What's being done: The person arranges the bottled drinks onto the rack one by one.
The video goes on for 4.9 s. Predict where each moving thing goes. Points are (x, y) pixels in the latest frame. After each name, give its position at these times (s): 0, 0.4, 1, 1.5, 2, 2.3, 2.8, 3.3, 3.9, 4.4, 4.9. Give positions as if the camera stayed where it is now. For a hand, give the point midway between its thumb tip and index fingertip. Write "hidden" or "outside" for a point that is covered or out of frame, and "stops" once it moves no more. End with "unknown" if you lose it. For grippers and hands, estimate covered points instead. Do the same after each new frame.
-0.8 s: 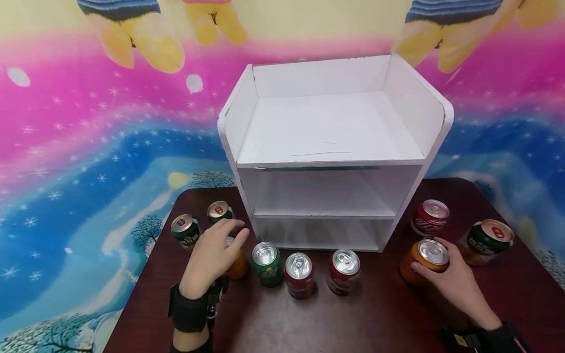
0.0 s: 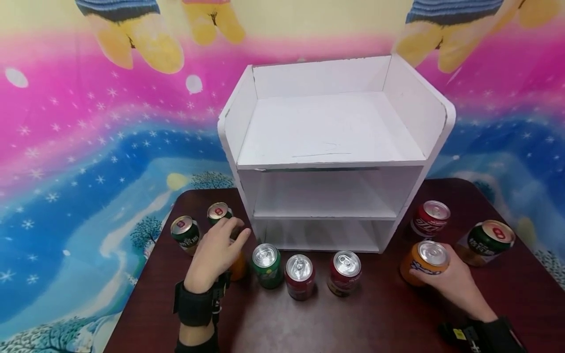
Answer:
orange Fanta can: (423, 264) (427, 257) (428, 252) (434, 226) (407, 181) (387, 152) (365, 133) (349, 126) (336, 120) (335, 119) (332, 115)
right hand: (424, 258) (425, 249) (422, 243) (424, 221) (395, 175) (377, 143) (357, 119) (341, 112) (334, 108) (332, 124) (330, 123)

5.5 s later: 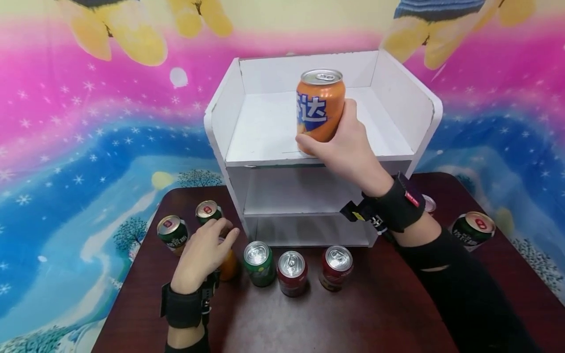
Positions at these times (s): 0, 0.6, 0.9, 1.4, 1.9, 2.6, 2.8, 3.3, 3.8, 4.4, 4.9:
orange Fanta can: (320, 110) (317, 112) (314, 112) (312, 113) (302, 114) (296, 112) (293, 112) (292, 114) (288, 111) stops
right hand: (317, 119) (313, 115) (310, 120) (309, 119) (300, 127) (296, 126) (292, 124) (293, 127) (289, 125) (286, 123) (289, 120)

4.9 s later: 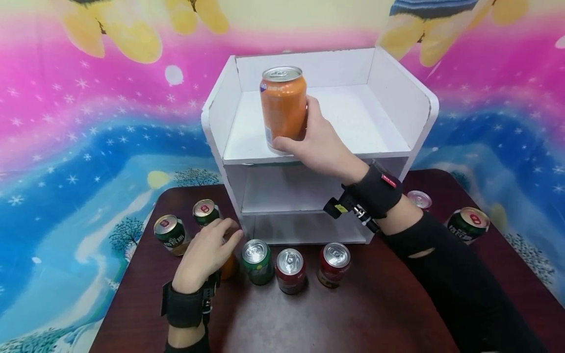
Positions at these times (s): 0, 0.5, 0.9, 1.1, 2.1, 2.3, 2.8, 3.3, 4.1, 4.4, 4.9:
orange Fanta can: (284, 109) (281, 108) (281, 109) (281, 109) (271, 109) (271, 108) (265, 108) (261, 110) (252, 110) (248, 111) (242, 113)
right hand: (287, 117) (282, 121) (284, 123) (283, 124) (274, 123) (273, 119) (266, 120) (266, 117) (258, 122) (255, 123) (249, 124)

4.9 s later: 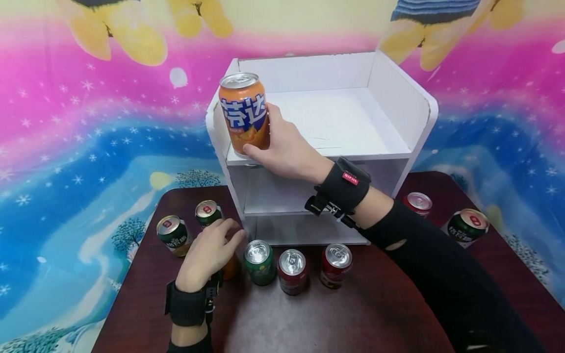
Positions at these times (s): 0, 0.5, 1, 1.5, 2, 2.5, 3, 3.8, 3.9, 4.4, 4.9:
orange Fanta can: (230, 264) (230, 264) (230, 264) (230, 264) (230, 264) (224, 258) (224, 258) (223, 254) (223, 253) (213, 243) (223, 229)
left hand: (245, 233) (245, 234) (244, 235) (238, 234) (226, 239) (226, 245) (224, 242) (227, 245) (227, 244) (214, 233) (230, 215)
right hand: (253, 126) (257, 125) (316, 155) (371, 213) (388, 231) (381, 234) (390, 235) (380, 249) (379, 248) (379, 249) (382, 245)

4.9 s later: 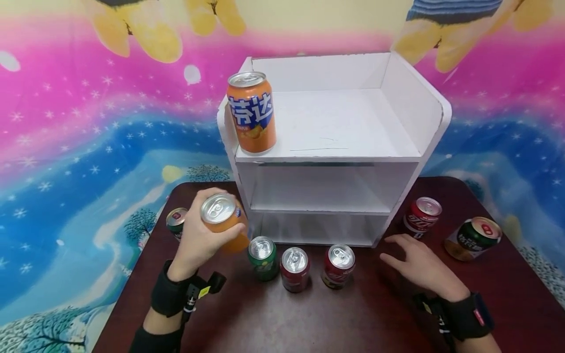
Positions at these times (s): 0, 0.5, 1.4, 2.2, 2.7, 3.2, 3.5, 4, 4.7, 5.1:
orange Fanta can: (226, 223) (271, 197) (320, 130) (322, 114) (322, 111) stops
left hand: (235, 210) (288, 181) (338, 102) (329, 101) (330, 114) (328, 113) (324, 110) (320, 114) (317, 114) (323, 115)

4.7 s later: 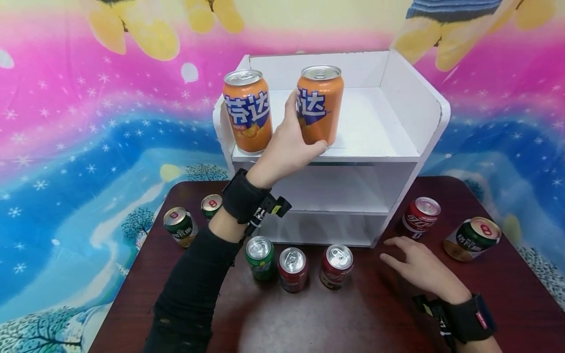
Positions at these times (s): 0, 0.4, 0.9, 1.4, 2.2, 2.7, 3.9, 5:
left hand: (315, 113) (321, 115) (317, 113) (322, 115) (323, 117) (324, 118) (312, 160) (219, 203)

